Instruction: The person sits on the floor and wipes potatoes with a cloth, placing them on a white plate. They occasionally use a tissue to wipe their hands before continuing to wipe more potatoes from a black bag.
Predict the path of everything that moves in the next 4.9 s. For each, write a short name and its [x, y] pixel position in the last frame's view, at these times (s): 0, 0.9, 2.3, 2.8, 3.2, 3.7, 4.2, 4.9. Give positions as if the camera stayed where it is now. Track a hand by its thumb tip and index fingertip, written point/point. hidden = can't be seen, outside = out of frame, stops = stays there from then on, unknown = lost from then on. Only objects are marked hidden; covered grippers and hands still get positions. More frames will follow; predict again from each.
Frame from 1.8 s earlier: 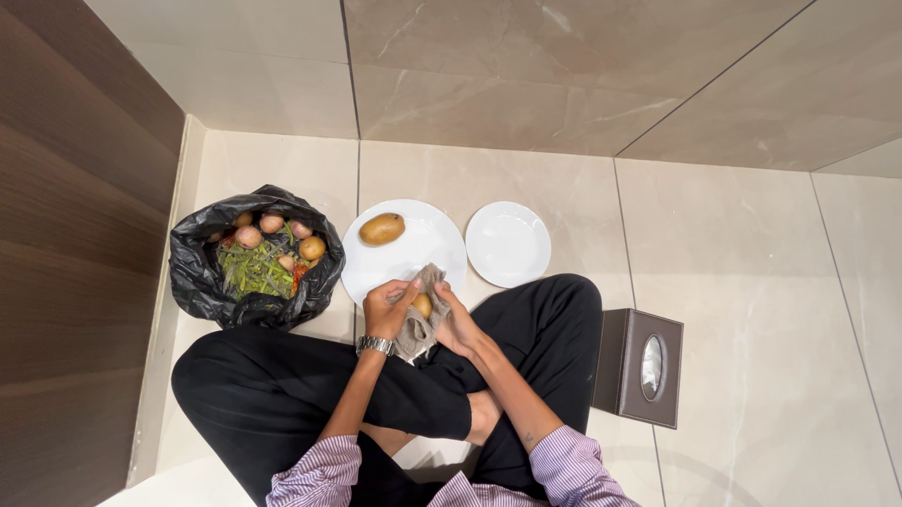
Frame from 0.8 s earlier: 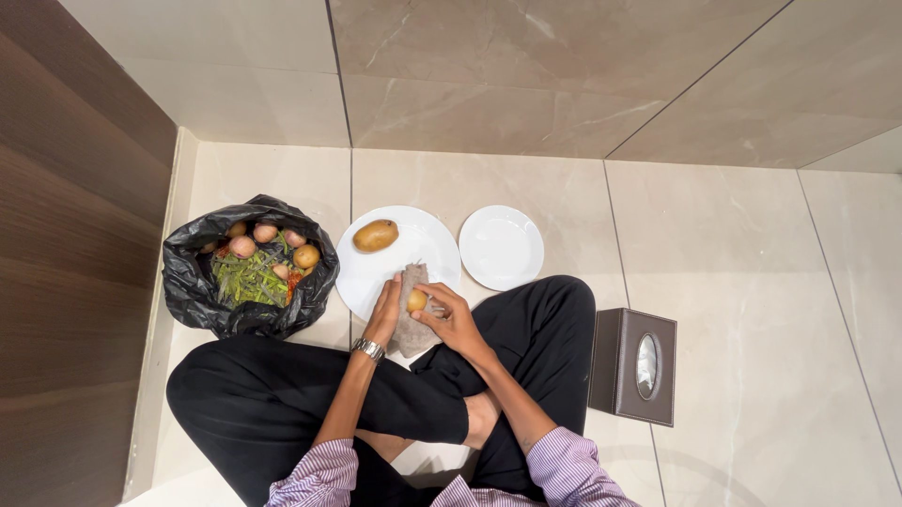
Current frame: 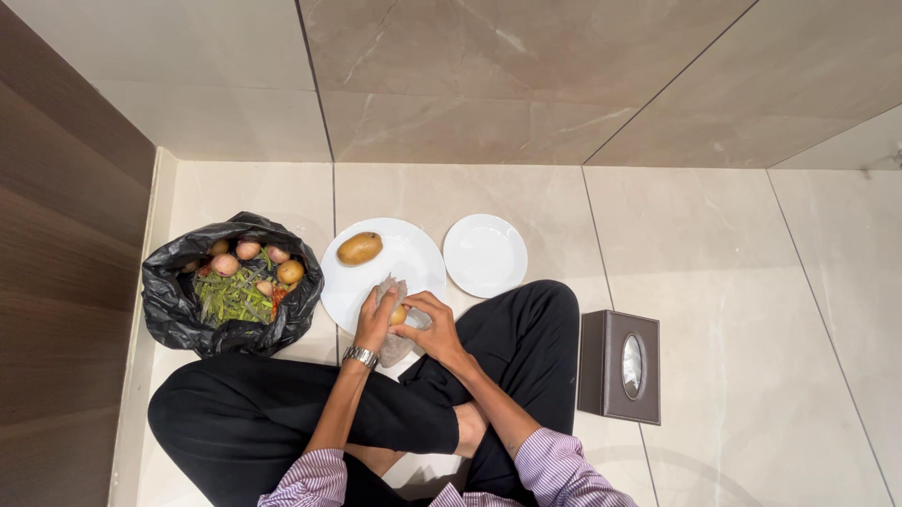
grey-brown cloth: [393, 324] [396, 318] [391, 320] [390, 316] [392, 315] [385, 306] [393, 312] [379, 312]
left hand: [391, 288]/[397, 285] [391, 282]/[381, 278] [381, 286]/[394, 286] [372, 278]/[380, 277] [384, 285]/[390, 278] [374, 280]/[371, 281] [377, 284]/[385, 285] [373, 278]/[376, 278]
right hand: [391, 332]/[399, 302] [392, 312]/[399, 287] [388, 326]/[395, 289] [391, 319]/[394, 290] [391, 318]/[395, 291] [385, 327]/[387, 297] [396, 317]/[396, 295] [387, 321]/[390, 298]

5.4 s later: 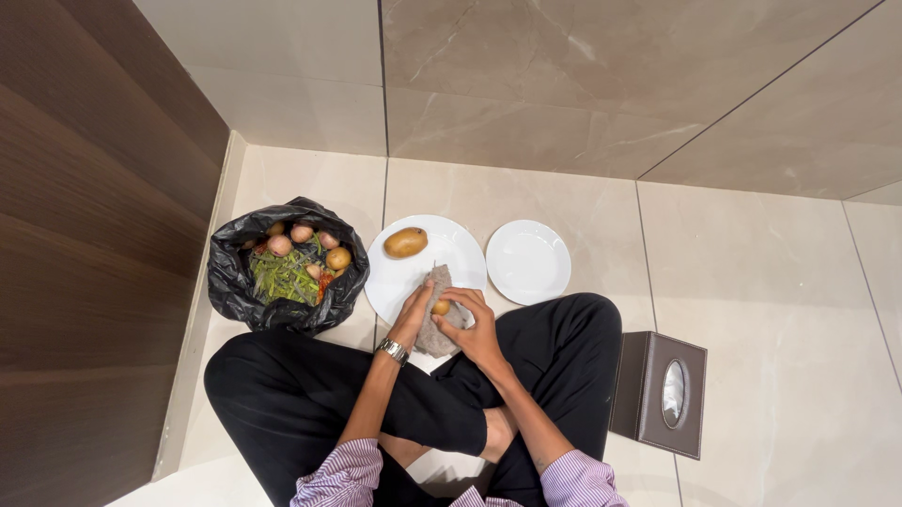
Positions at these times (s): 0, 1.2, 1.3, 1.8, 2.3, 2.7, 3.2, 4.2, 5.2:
small round yellow potato: [441, 307] [444, 302] [444, 302] [447, 303] [443, 300] [458, 293] [444, 305] [440, 306] [434, 310]
grey-brown cloth: [438, 317] [437, 313] [438, 316] [439, 315] [434, 314] [444, 304] [434, 292] [434, 316] [430, 319]
left hand: [428, 282]/[430, 282] [435, 291]/[444, 292] [431, 288]/[440, 290] [438, 287]/[440, 283] [423, 281]/[432, 281] [427, 281]/[447, 278] [402, 270]/[439, 269] [428, 284]/[438, 284] [428, 289]/[435, 287]
right hand: [435, 320]/[440, 298] [440, 316]/[447, 291] [439, 316]/[447, 292] [441, 316]/[449, 292] [440, 312]/[455, 289] [449, 303]/[457, 284] [437, 316]/[444, 291] stops

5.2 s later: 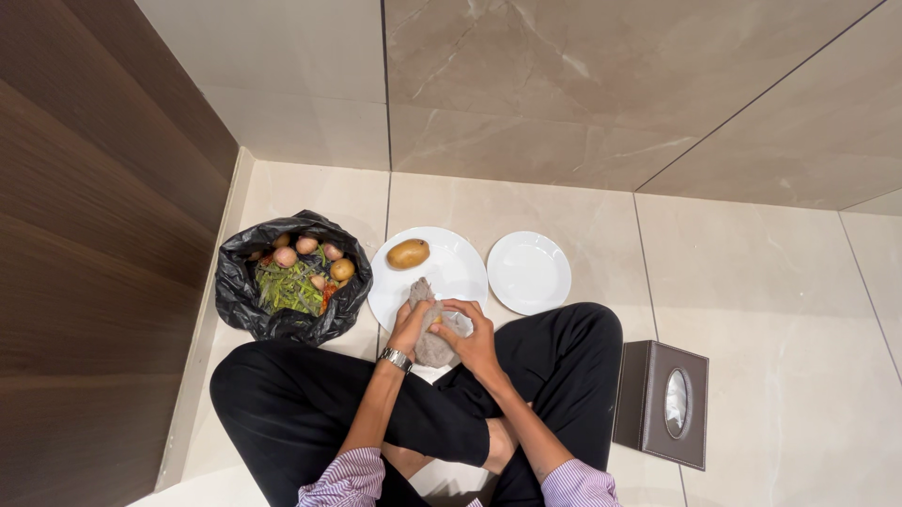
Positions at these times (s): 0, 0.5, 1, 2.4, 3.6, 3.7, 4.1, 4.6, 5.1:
small round yellow potato: [435, 321] [425, 320] [419, 328] [433, 316] [435, 317] [432, 317] [449, 308] [435, 319] [450, 310]
left hand: [430, 300]/[437, 298] [415, 290]/[419, 289] [416, 294]/[417, 286] [423, 293]/[429, 286] [426, 291]/[433, 292] [422, 288]/[430, 290] [419, 284]/[444, 286] [429, 293]/[438, 295] [417, 284]/[438, 281]
right hand: [432, 328]/[442, 302] [424, 335]/[434, 310] [416, 345]/[424, 319] [430, 330]/[445, 305] [427, 331]/[446, 296] [425, 331]/[444, 299] [446, 309]/[450, 299] [430, 335]/[437, 306] [445, 327]/[451, 296]

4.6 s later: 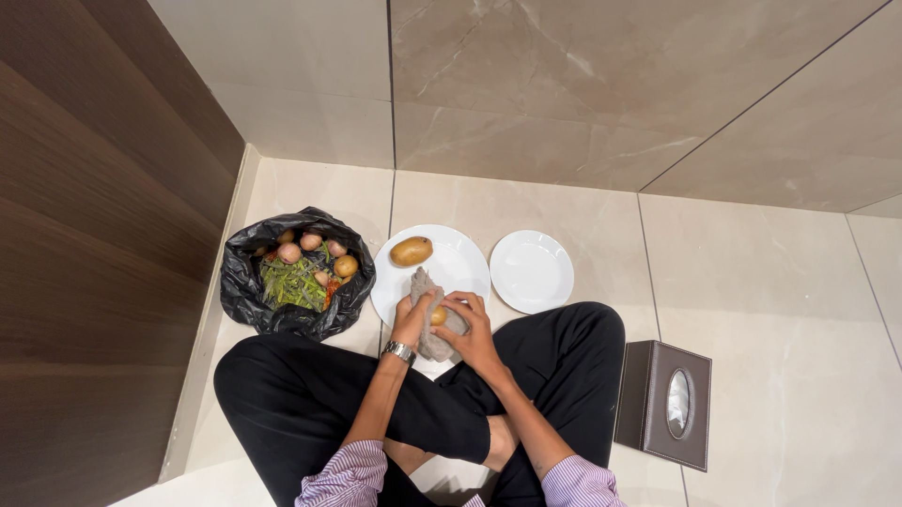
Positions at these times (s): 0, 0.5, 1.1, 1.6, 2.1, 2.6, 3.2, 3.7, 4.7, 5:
small round yellow potato: [437, 315] [452, 307] [437, 319] [451, 312] [448, 312] [445, 311] [449, 314] [463, 311] [452, 310] [449, 310]
left hand: [431, 289]/[440, 292] [419, 280]/[440, 278] [432, 286]/[438, 288] [438, 284]/[438, 283] [457, 301]/[453, 289] [434, 286]/[435, 280] [451, 297]/[452, 297] [436, 289]/[445, 279] [439, 281]/[456, 290] [431, 278]/[452, 286]
right hand: [432, 332]/[439, 302] [447, 324]/[453, 293] [436, 331]/[441, 307] [444, 328]/[448, 297] [450, 321]/[460, 290] [441, 328]/[460, 293] [447, 329]/[464, 282] [450, 321]/[456, 293] stops

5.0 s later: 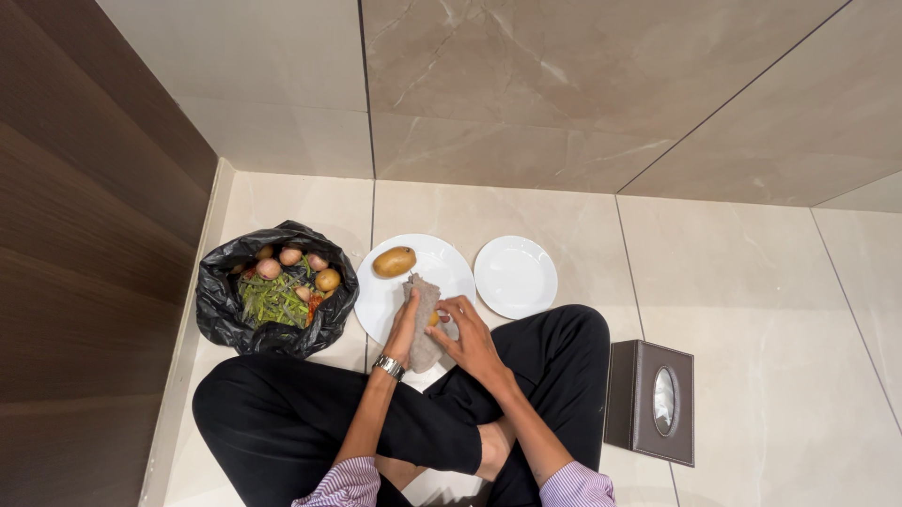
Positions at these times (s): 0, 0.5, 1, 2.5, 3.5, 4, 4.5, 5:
small round yellow potato: [433, 320] [432, 319] [453, 274] [426, 251] stops
grey-brown cloth: [426, 327] [425, 332] [403, 324] [427, 327] [448, 326] [446, 315] [451, 320] [449, 323]
small pale pink shallot: [303, 293] [303, 293] [303, 293] [303, 293] [303, 293] [303, 293] [303, 293] [340, 301]
left hand: [414, 288]/[435, 295] [419, 295]/[432, 300] [381, 289]/[402, 286] [420, 303]/[425, 298] [437, 328]/[426, 313] [438, 316]/[427, 303] [285, 277]/[270, 270] [317, 292]/[308, 272]
right hand: [429, 331]/[437, 307] [428, 332]/[435, 305] [449, 284]/[461, 262] [445, 323]/[453, 299] [445, 326]/[456, 305] [451, 313]/[442, 306] [446, 318]/[451, 307] [443, 321]/[445, 311]

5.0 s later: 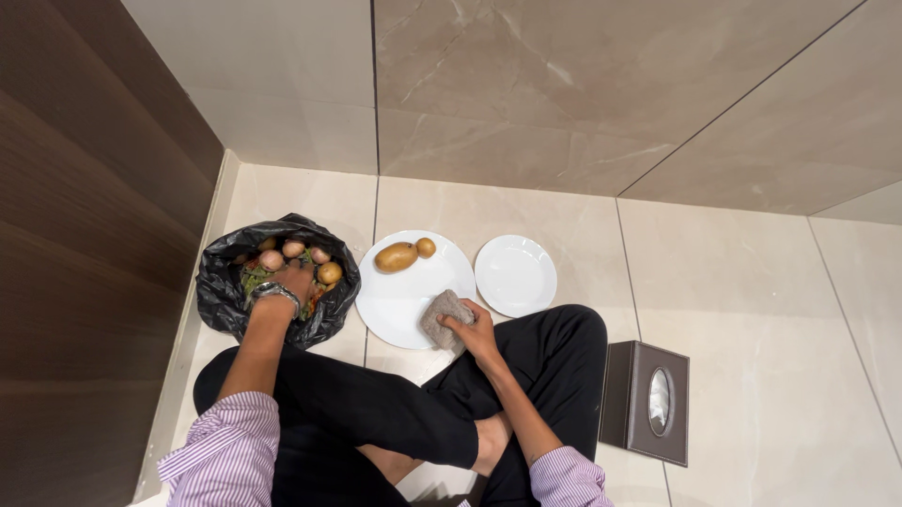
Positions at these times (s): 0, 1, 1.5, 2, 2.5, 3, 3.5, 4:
grey-brown cloth: [445, 321] [439, 325] [436, 347] [434, 349] [436, 347] [433, 345] [442, 336] [439, 339]
small pale pink shallot: [338, 296] [407, 314] [410, 324] [412, 320] [414, 321] [413, 320] [416, 325] [417, 328]
left hand: [317, 289]/[308, 269] [407, 319]/[410, 311] [418, 329]/[412, 322] [412, 326]/[417, 319] [415, 326]/[421, 318] [413, 325]/[419, 316] [416, 327]/[421, 318] [421, 333]/[416, 315]
right hand: [440, 318]/[442, 310] [436, 322]/[435, 310] [435, 346]/[429, 327] [431, 356]/[429, 333] [432, 352]/[435, 327] [429, 353]/[433, 327] [433, 341]/[441, 317] [432, 339]/[434, 324]

